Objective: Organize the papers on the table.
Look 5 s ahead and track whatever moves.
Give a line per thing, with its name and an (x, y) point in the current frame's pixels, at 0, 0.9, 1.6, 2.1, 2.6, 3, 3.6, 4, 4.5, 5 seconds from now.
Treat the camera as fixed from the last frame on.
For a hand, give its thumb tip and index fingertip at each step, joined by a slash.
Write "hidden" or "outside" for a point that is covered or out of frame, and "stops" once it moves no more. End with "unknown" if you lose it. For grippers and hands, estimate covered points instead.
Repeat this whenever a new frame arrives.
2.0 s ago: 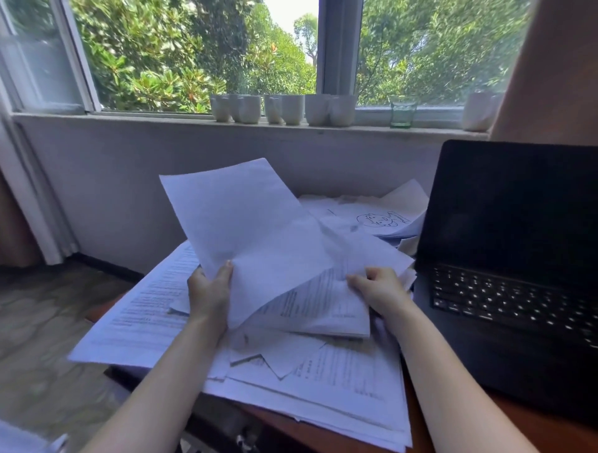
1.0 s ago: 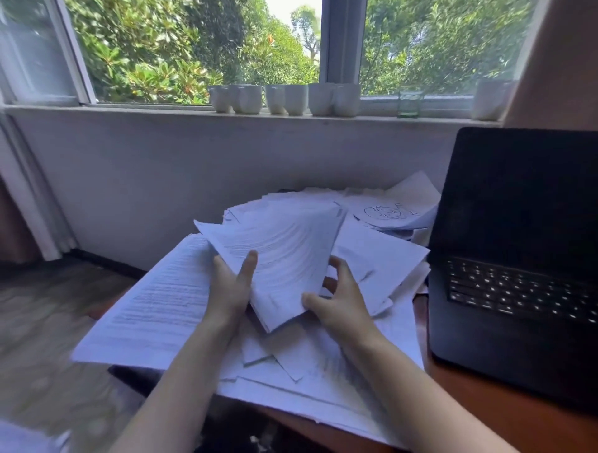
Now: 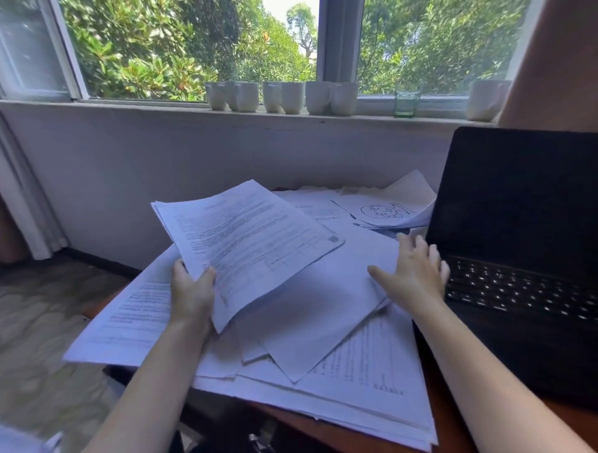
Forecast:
stack of white papers: (243, 248) (271, 259) (245, 276) (289, 290) (234, 241) (233, 242) (248, 259) (255, 262) (264, 293) (234, 289)
printed form sheet: (245, 245) (270, 259) hidden hidden hidden hidden hidden hidden hidden hidden
blank white sheet: (322, 304) (438, 196) (319, 287) (292, 286) (237, 242) (233, 242) (249, 260) (256, 265) (263, 293) (226, 289)
printed form sheet: hidden (316, 328) (316, 328) (316, 328) (316, 328) (321, 282) (357, 258) (393, 191) (327, 231) (309, 274)
left hand: (212, 266)/(205, 257) (222, 268)/(219, 251) (236, 265)/(252, 273) (241, 277)/(243, 264) (196, 263)/(194, 252) (194, 263)/(190, 252) (206, 262)/(201, 252) (213, 265)/(209, 256) (225, 274)/(221, 274) (227, 259)/(225, 275)
right hand: (370, 264)/(400, 233) (445, 238)/(444, 241) (368, 244)/(368, 258) (328, 229)/(323, 233) (331, 287)/(356, 253) (372, 250)/(377, 265) (413, 256)/(415, 264) (457, 231)/(444, 232) (404, 242)/(398, 244) (380, 274)/(386, 282)

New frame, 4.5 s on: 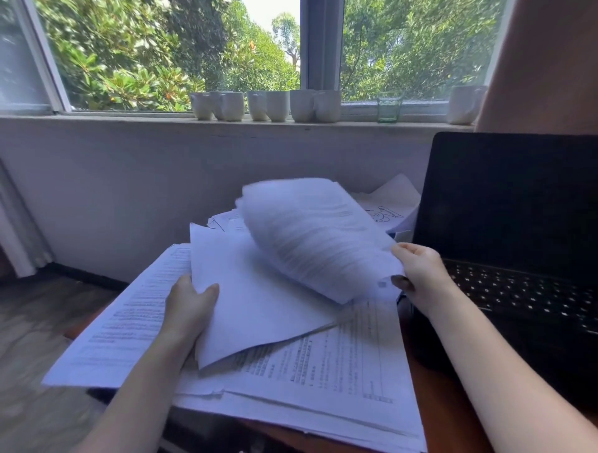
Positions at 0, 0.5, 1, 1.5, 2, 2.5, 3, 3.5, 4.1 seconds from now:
stack of white papers: (252, 304) (222, 301) (268, 289) (264, 282) (228, 263) (235, 272) (248, 286) (244, 287) (245, 282)
blank white sheet: (252, 304) (214, 301) hidden hidden hidden hidden hidden hidden hidden
printed form sheet: (313, 238) (297, 282) (278, 285) (270, 281) (232, 264) (238, 273) (251, 286) hidden hidden
printed form sheet: hidden hidden hidden (323, 238) (309, 232) (350, 233) (345, 196) (249, 285) (250, 282)
printed form sheet: hidden hidden hidden hidden hidden hidden (350, 264) (350, 264) (336, 246)
left hand: (212, 286)/(209, 286) (212, 271)/(213, 287) (231, 290)/(237, 280) (214, 282)/(217, 267) (178, 271)/(177, 265) (182, 275)/(183, 267) (193, 280)/(194, 277) (212, 285)/(212, 288) (202, 284)/(193, 274)
right hand: (390, 246)/(384, 249) (368, 280)/(373, 288) (338, 277)/(347, 281) (342, 263)/(352, 251) (353, 249)/(357, 258) (415, 238)/(410, 256) (418, 229)/(408, 236) (319, 273)/(323, 288) (389, 258)/(391, 270)

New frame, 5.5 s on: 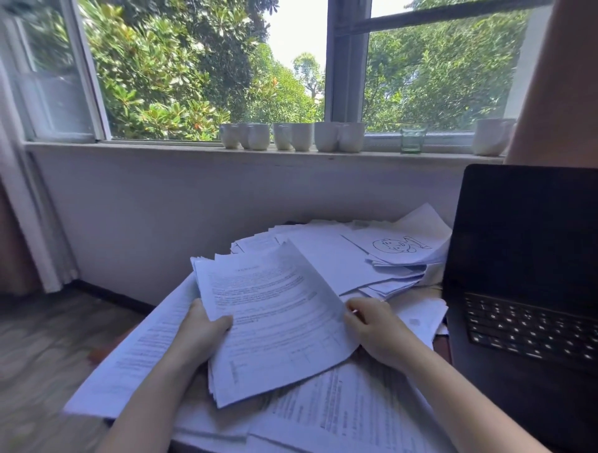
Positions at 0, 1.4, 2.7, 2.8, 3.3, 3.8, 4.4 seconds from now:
stack of white papers: (276, 318) (228, 280) (242, 360) (245, 359) (241, 376) (235, 347) (230, 343)
printed form sheet: (278, 318) (232, 280) (242, 357) (247, 356) hidden hidden hidden
densely printed text sheet: (136, 360) (217, 396) (360, 260) (316, 253) (242, 348) (226, 334) (222, 334)
blank white sheet: (336, 257) (336, 257) (336, 257) (336, 257) (336, 257) (336, 257) (304, 257)
left hand: (233, 320)/(243, 309) (204, 323)/(207, 316) (182, 355)/(194, 350) (184, 352)/(192, 352) (173, 295)/(190, 335) (184, 318)/(171, 298) (162, 322)/(155, 300)
right hand: (344, 308)/(356, 325) (266, 332)/(278, 328) (397, 220)/(393, 219) (368, 213)/(364, 212) (311, 318)/(308, 306) (310, 293)/(313, 277) (335, 279)/(330, 273)

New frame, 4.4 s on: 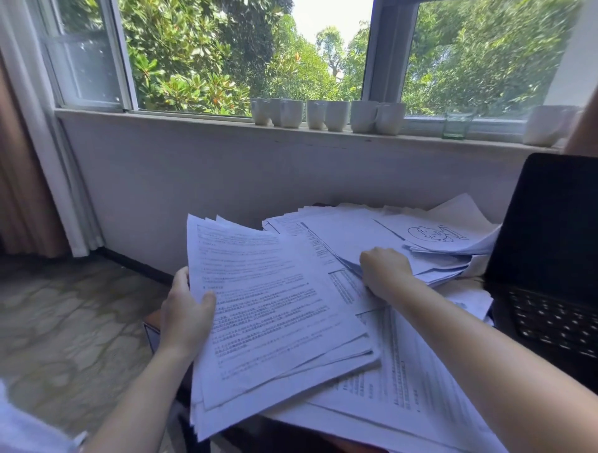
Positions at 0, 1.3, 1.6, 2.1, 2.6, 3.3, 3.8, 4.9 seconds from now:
stack of white papers: (271, 318) (274, 324) (281, 318) (276, 316) (271, 342) (279, 317) (277, 317) (271, 327)
blank white sheet: (355, 238) (268, 318) (276, 315) (275, 313) (274, 355) hidden hidden hidden
blank white sheet: hidden (350, 249) (350, 249) (352, 234) (272, 277) (274, 313) (273, 299) hidden
densely printed text sheet: hidden hidden hidden hidden (329, 236) (329, 236) (328, 232) (277, 311)
left hand: (208, 292)/(201, 271) (227, 299)/(222, 278) (222, 300)/(221, 262) (211, 295)/(203, 248) (218, 285)/(220, 287) (221, 284)/(219, 258) (217, 286)/(214, 249) (209, 250)/(215, 259)
right hand: (376, 263)/(368, 257) (267, 301)/(271, 319) (347, 295)/(352, 260) (398, 251)/(397, 258) (304, 296)/(298, 298) (353, 253)/(355, 235) (365, 243)/(381, 237) (351, 296)/(337, 301)

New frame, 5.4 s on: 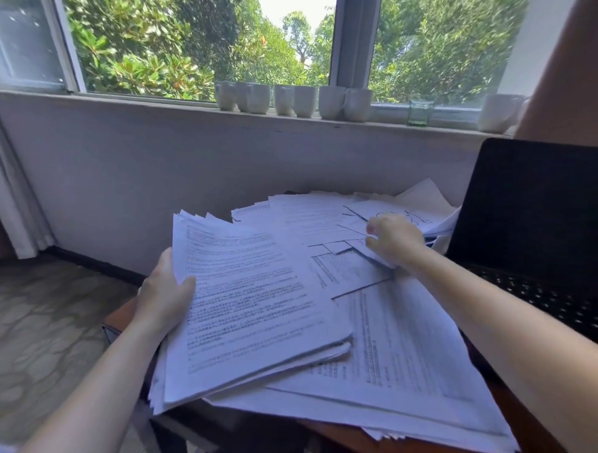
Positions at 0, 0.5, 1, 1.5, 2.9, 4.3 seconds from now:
stack of white papers: (248, 304) (250, 306) (249, 304) (245, 301) (254, 306) (260, 306)
sheet with cartoon drawing: (411, 216) (390, 215) (351, 236) (315, 188) (253, 303) hidden
printed form sheet: hidden hidden hidden (408, 221) (374, 230) (259, 302)
left hand: (194, 276)/(187, 253) (195, 275)/(191, 251) (189, 273)/(184, 249) (179, 274)/(178, 251) (196, 276)/(186, 257) (200, 279)/(197, 254)
right hand: (368, 235)/(370, 233) (404, 235)/(396, 231) (348, 262)/(374, 262) (346, 221)/(360, 236) (322, 263)/(346, 247) (302, 257)/(303, 244)

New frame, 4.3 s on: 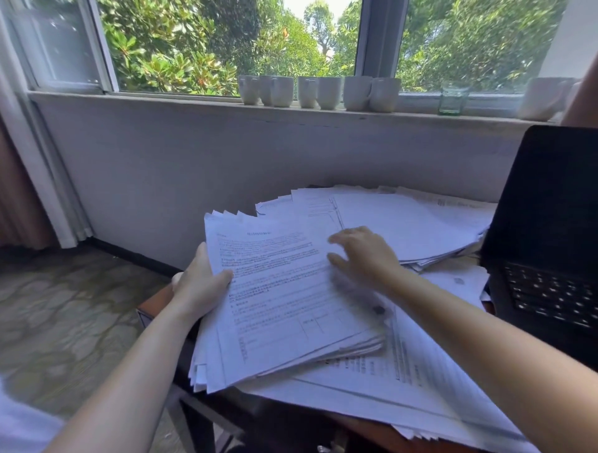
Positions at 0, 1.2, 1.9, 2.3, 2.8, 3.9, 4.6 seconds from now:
stack of white papers: (285, 299) (286, 298) (270, 312) (281, 304) (284, 301) (288, 301) (275, 303)
blank white sheet: (406, 224) (372, 200) (279, 265) (281, 299) (289, 299) (290, 296) hidden
blank white sheet: hidden (403, 227) (403, 227) (403, 227) (405, 220) (370, 197) (285, 289)
left hand: (228, 271)/(225, 246) (230, 266)/(223, 249) (227, 250)/(222, 254) (227, 269)/(223, 254) (227, 268)/(222, 251) (228, 269)/(222, 251) (229, 250)/(227, 257)
right hand: (327, 251)/(328, 238) (387, 178)/(405, 208) (243, 305)/(289, 321) (306, 275)/(301, 275) (377, 236)/(385, 250) (386, 168)/(404, 202) (263, 284)/(262, 318)

